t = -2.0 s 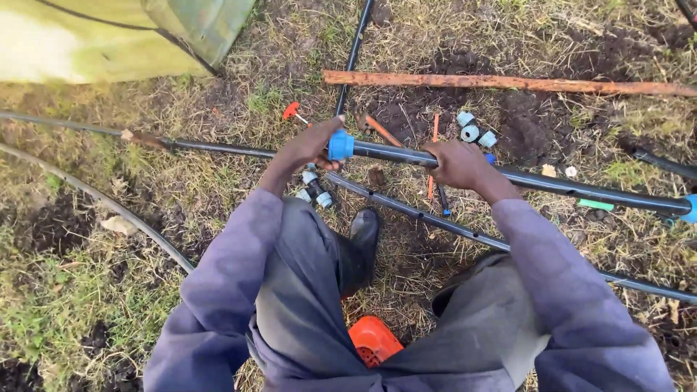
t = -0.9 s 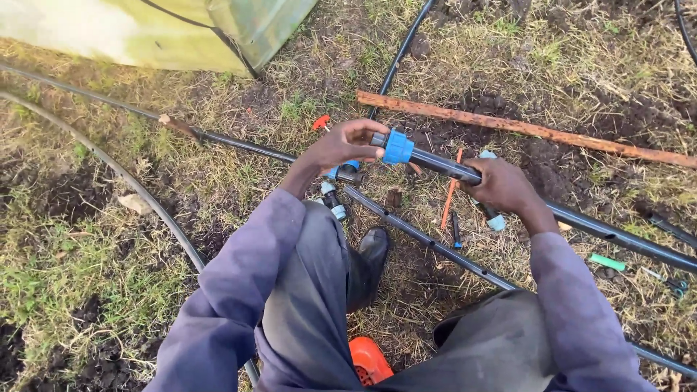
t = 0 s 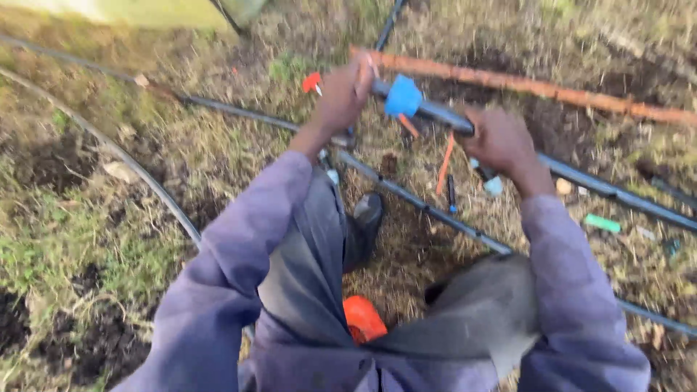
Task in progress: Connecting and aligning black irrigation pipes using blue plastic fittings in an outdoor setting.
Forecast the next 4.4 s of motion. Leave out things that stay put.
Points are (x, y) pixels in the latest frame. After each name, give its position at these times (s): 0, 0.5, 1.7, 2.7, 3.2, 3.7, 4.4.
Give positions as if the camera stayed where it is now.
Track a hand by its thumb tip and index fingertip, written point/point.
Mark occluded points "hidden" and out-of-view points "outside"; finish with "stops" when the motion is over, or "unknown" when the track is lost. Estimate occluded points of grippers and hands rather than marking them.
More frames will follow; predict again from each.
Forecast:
blue compression nut: (403, 97) (395, 106) (395, 111) (393, 114) (393, 111) (397, 103) (404, 96)
left hand: (370, 61)/(375, 83) (369, 72)/(363, 90) (376, 62)/(365, 90) (363, 60)/(352, 90) (339, 48)/(344, 83) (315, 55)/(317, 90) (388, 126)/(394, 132)
right hand: (458, 132)/(449, 130) (469, 145)/(462, 144) (457, 145)/(457, 146) (460, 149)/(457, 148) (460, 147)/(453, 143) (463, 141)/(460, 138) (474, 134)/(475, 133)

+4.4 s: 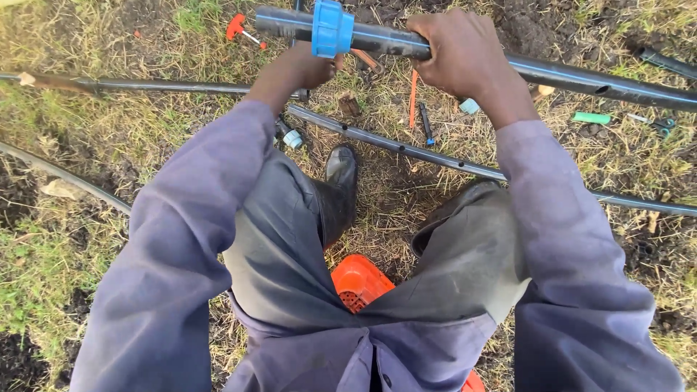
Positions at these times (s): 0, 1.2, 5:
long black pipe with blue-capped tee fitting: (566, 78) (565, 65) (489, 120)
blue compression nut: (331, 28) (331, 15) (150, 327)
left hand: (329, 70)/(338, 75) (331, 30)/outside (139, 321)/(131, 326)
right hand: (431, 58)/(431, 58) (435, 38)/(425, 58) (520, 189)/(506, 160)

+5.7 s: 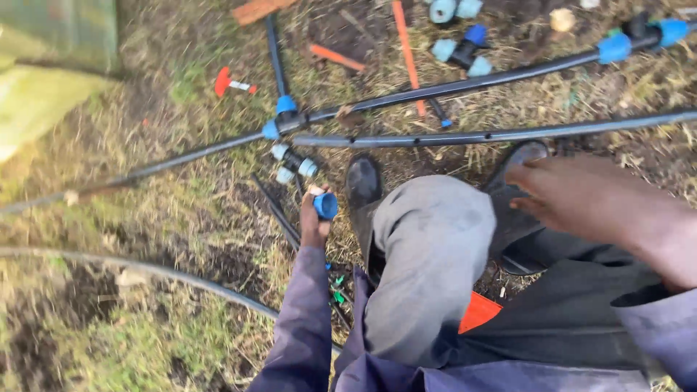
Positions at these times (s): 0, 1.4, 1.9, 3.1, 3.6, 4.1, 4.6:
blue compression nut: (325, 205) (451, 146) (430, 126) (306, 204) (308, 199) (315, 197) (315, 197)
small white plastic ring: (316, 189) (500, 69) (437, 130) hidden hidden hidden hidden
left hand: (311, 193)/(321, 186) (428, 95)/(452, 79) (414, 100)/(428, 91) (303, 201)/(306, 199) (309, 197)/(294, 191) (373, 136)/(373, 141) (388, 157)/(397, 158)
right hand: (519, 207)/(510, 181) (504, 96)/(505, 75) (473, 158)/(436, 126) (492, 150)/(491, 134) (497, 155)/(489, 135) (482, 174)/(469, 169) (646, 121)/(618, 103)

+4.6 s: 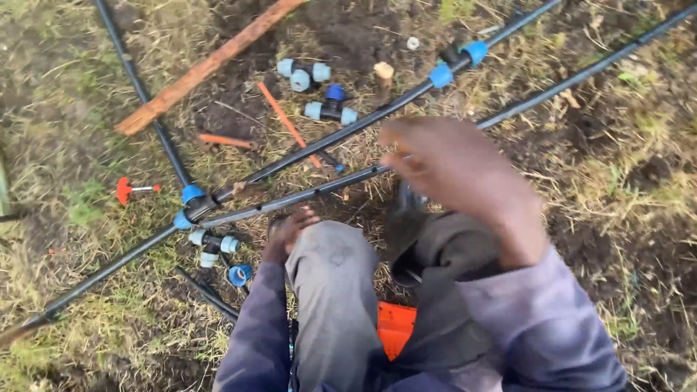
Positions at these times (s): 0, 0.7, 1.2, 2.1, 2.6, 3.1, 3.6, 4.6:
long black pipe with blue-capped tee fitting: (381, 113) (384, 107) (394, 88) (262, 119) (187, 166) (121, 184) (124, 185) (154, 189)
left hand: (297, 212)/(309, 209) (294, 148)/(299, 155) (291, 124)/(298, 132) outside outside (4, 215)/(49, 191) (18, 225)/(27, 190) outside
right hand: (395, 158)/(374, 150) (410, 148)/(393, 151) (419, 153)/(390, 143) (419, 101)/(423, 49) (339, 91)/(333, 86) (220, 168)/(191, 146) (156, 228)/(134, 149) (137, 265)/(122, 209)

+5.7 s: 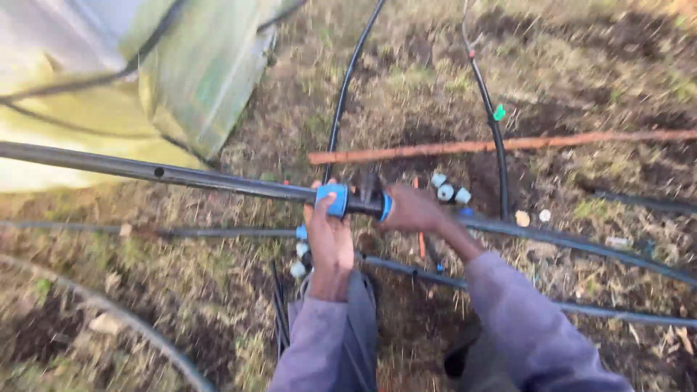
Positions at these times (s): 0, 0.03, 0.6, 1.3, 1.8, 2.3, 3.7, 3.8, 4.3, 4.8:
left hand: (334, 194)/(316, 182) (333, 199)/(318, 187) (334, 202)/(330, 196) (343, 201)/(329, 194) (341, 188)/(323, 196) (347, 210)/(334, 189) (339, 210)/(320, 195) (338, 204)/(318, 200) (344, 211)/(325, 191) (354, 206)/(327, 210)
right hand: (371, 238)/(380, 217) (372, 240)/(380, 216) (386, 221)/(387, 200) (379, 242)/(381, 214) (372, 238)/(377, 201) (386, 228)/(386, 201) (384, 231)/(383, 204) (381, 225)/(382, 200) (386, 236)/(383, 211) (386, 235)/(385, 213)

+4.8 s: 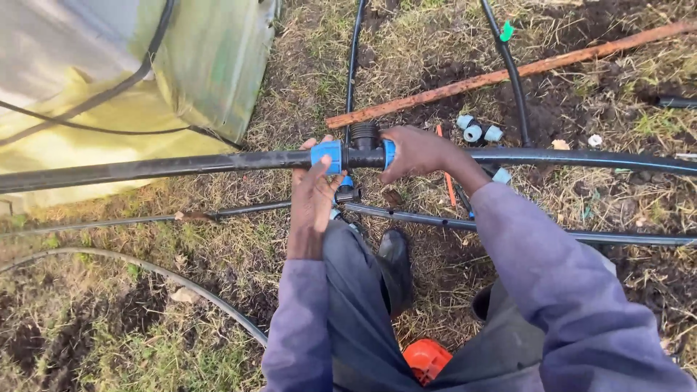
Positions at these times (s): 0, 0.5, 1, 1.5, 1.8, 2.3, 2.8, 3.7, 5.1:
left hand: (327, 155)/(308, 164) (329, 146)/(313, 147) (333, 148)/(299, 167) (330, 158)/(313, 150) (329, 150)/(315, 154) (325, 149)/(309, 155) (327, 162)/(308, 147) (330, 148)/(315, 152) (327, 166)/(312, 158)
right hand: (381, 182)/(380, 161) (379, 184)/(377, 160) (383, 178)/(377, 150) (383, 182)/(380, 156) (387, 179)/(386, 154) (387, 178)/(382, 149) (393, 179)/(385, 147) (387, 180)/(385, 140) (384, 183)/(381, 146)

